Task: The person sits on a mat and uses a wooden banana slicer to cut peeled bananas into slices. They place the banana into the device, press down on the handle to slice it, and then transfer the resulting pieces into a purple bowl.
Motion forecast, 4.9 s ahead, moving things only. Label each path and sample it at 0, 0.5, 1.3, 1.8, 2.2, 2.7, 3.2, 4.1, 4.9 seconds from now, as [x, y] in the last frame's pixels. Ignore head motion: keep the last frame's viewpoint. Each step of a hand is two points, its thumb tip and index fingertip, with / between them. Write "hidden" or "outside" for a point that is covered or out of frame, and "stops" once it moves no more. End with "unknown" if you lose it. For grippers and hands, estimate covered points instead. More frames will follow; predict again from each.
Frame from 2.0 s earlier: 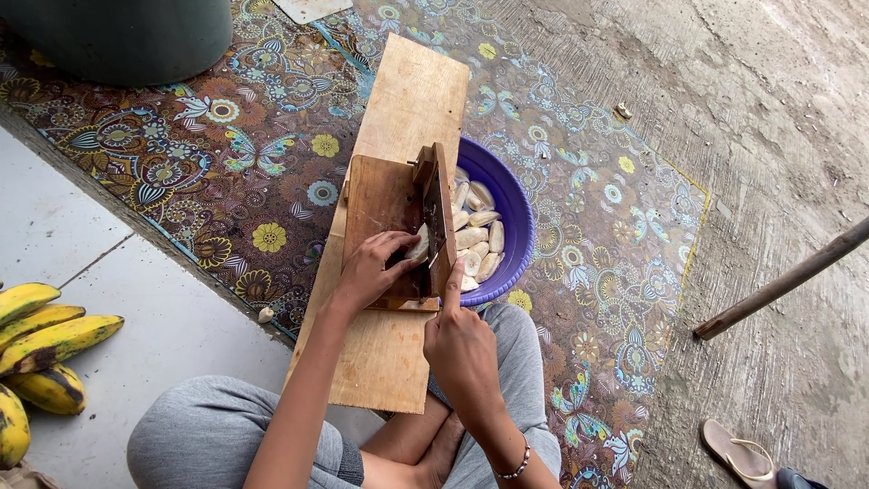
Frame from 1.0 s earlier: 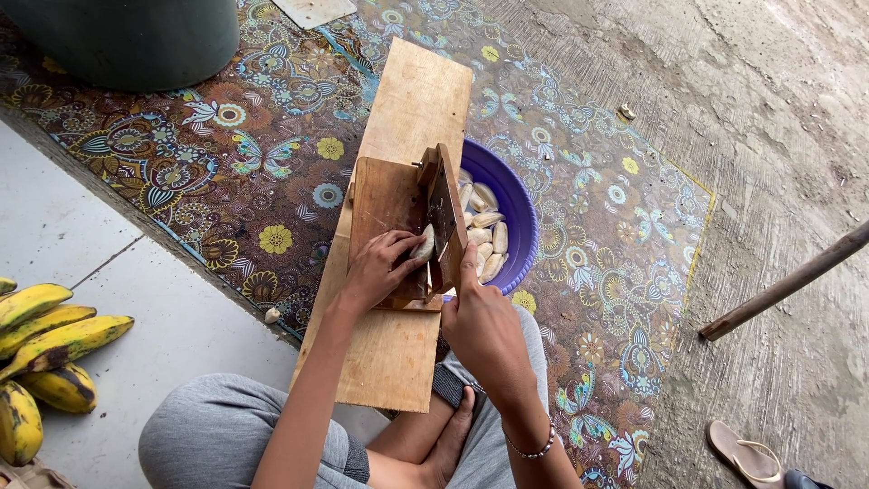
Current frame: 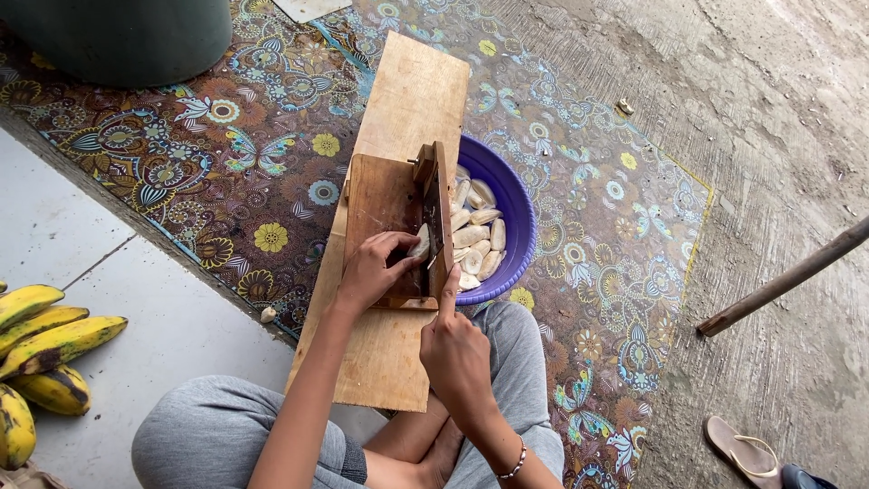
right hand: [440, 326]/[459, 270] [435, 333]/[455, 277] [450, 314]/[464, 260] [436, 330]/[456, 275] [433, 332]/[453, 279] [451, 305]/[467, 250] [443, 320]/[459, 264] [451, 308]/[469, 246] [440, 323]/[459, 266]

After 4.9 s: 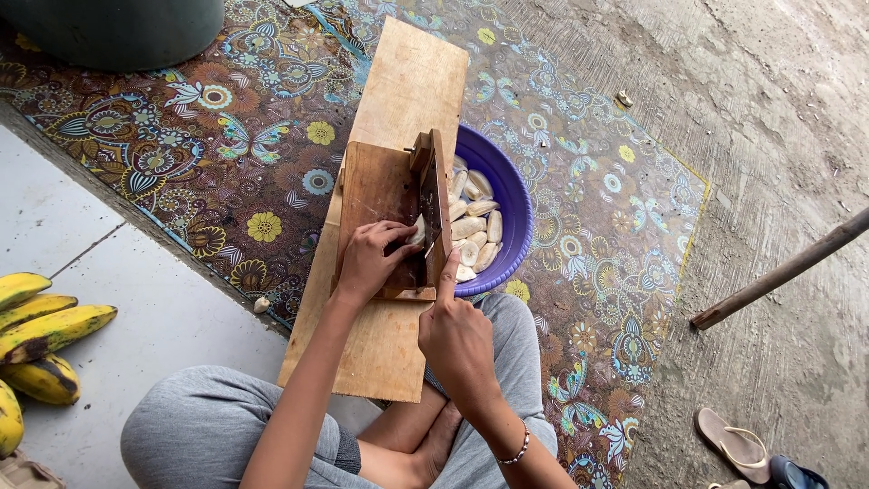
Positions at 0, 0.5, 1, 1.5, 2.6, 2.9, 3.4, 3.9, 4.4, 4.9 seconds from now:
right hand: [436, 314]/[456, 257] [427, 321]/[445, 272] [449, 296]/[469, 235] [443, 305]/[460, 247] [444, 302]/[463, 244] [442, 303]/[460, 245] [436, 314]/[458, 253] [425, 321]/[446, 272] [445, 298]/[463, 242] [436, 310]/[455, 252]

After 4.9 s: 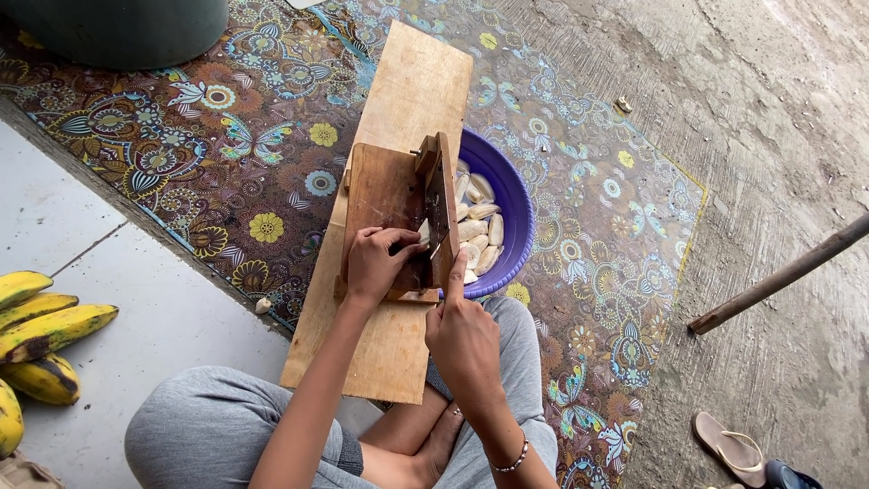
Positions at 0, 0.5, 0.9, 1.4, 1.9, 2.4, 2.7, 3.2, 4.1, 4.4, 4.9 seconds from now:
right hand: [443, 311]/[462, 254] [430, 323]/[451, 274] [451, 300]/[470, 245] [449, 307]/[466, 250] [429, 322]/[451, 274] [451, 297]/[472, 239] [444, 310]/[465, 250] [441, 312]/[462, 252] [450, 304]/[468, 247] [442, 311]/[463, 252] [435, 322]/[457, 262]

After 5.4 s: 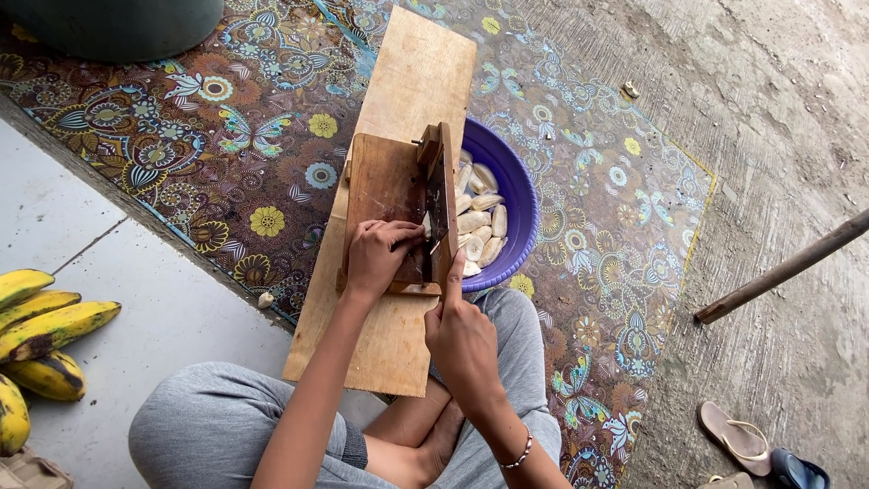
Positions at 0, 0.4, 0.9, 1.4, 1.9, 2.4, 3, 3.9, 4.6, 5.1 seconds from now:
wooden banana slicer with lever handle: [449, 208] [450, 204] [445, 213] [452, 202] [450, 205] [447, 210] [450, 206] [442, 212] [421, 233] [421, 233]
peeled banana piece: [426, 224] [429, 224] [427, 224] [428, 224] [428, 225] [427, 224] [428, 225] hidden [411, 232] [380, 323]
left hand: [421, 238]/[424, 230] [423, 240]/[426, 235] [418, 240]/[427, 234] [420, 241]/[426, 236] [412, 242]/[425, 232] [409, 242]/[426, 234] [409, 244]/[428, 234] [415, 243]/[426, 219] [432, 244]/[425, 228] [394, 331]/[382, 314]
right hand: [440, 312]/[462, 255] [449, 304]/[465, 245] [431, 319]/[453, 264] [452, 298]/[471, 238] [444, 309]/[465, 248] [435, 317]/[457, 261] [444, 310]/[464, 250] [430, 312]/[452, 262] [460, 257]/[455, 238] [435, 229]/[436, 209]

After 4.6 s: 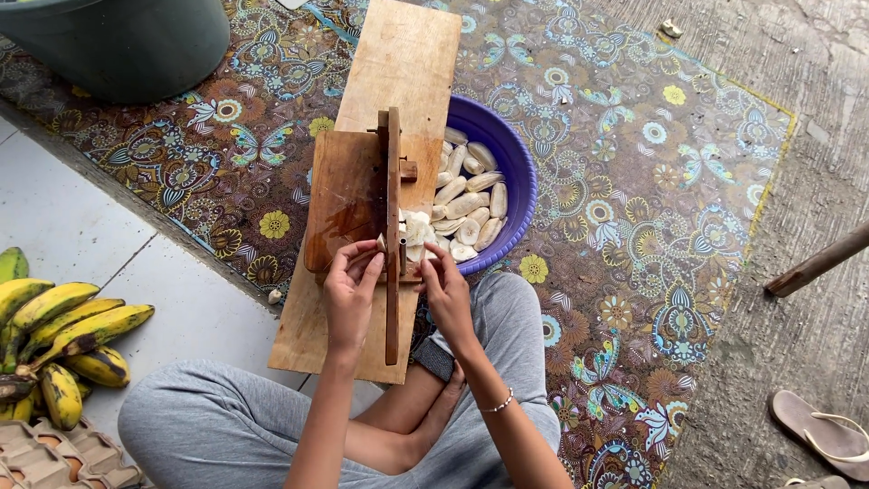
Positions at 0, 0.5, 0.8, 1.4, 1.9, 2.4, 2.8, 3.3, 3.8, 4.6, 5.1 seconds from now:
peeled banana piece: [382, 243] [377, 334] stops
large handful of banana slices: [420, 234] [419, 229] [421, 229] [436, 237] [428, 242] [497, 246] [491, 250] [462, 284] stops
small clump of banana slices: hidden hidden hidden hidden hidden [428, 244] [428, 244] [428, 244] [425, 246] [473, 238] [461, 242]
left hand: [380, 259]/[373, 243] [370, 347]/[361, 330] [396, 355]/[386, 332] [383, 351]/[387, 338] [417, 369]/[418, 343] [398, 376]/[405, 351] [389, 382]/[396, 353] [387, 384]/[397, 359] [382, 391]/[393, 366] [367, 397]/[381, 371] [363, 397]/[378, 373]
right hand: [425, 262]/[423, 242] [406, 236]/[407, 213] [406, 239]/[410, 218] [427, 238]/[433, 217] [414, 256]/[421, 230] [501, 228]/[468, 215] [493, 228]/[481, 215] [492, 231]/[491, 213] [421, 267]/[418, 230] [462, 246]/[469, 228] [462, 249]/[452, 238]

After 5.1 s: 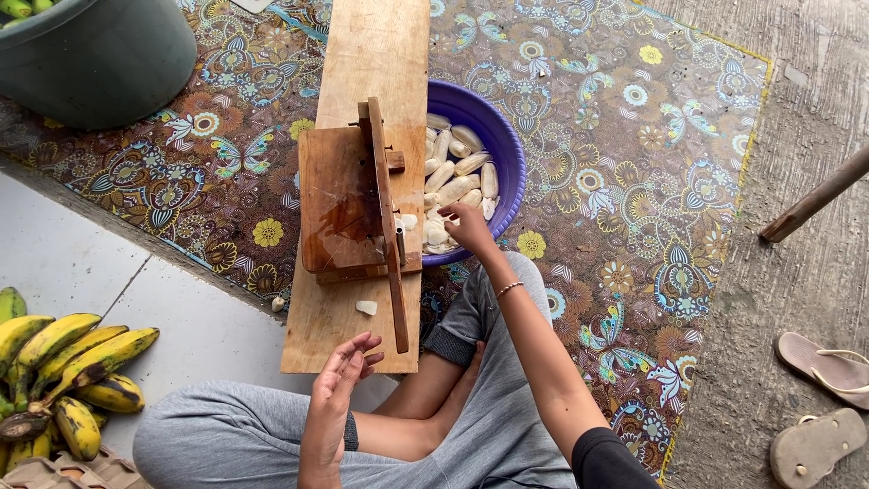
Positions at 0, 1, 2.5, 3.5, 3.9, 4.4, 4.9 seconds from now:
left hand: [357, 355]/[370, 335] [338, 360]/[351, 340] [334, 366]/[349, 345] [332, 367]/[348, 348] [339, 362]/[354, 343] [333, 364]/[349, 345] [331, 364]/[347, 345]
right hand: [446, 223]/[437, 214] [437, 225]/[434, 219] [432, 234]/[438, 233] [426, 231]/[428, 230] [441, 214]/[440, 212] [446, 236]/[438, 226] [438, 213]/[433, 203]

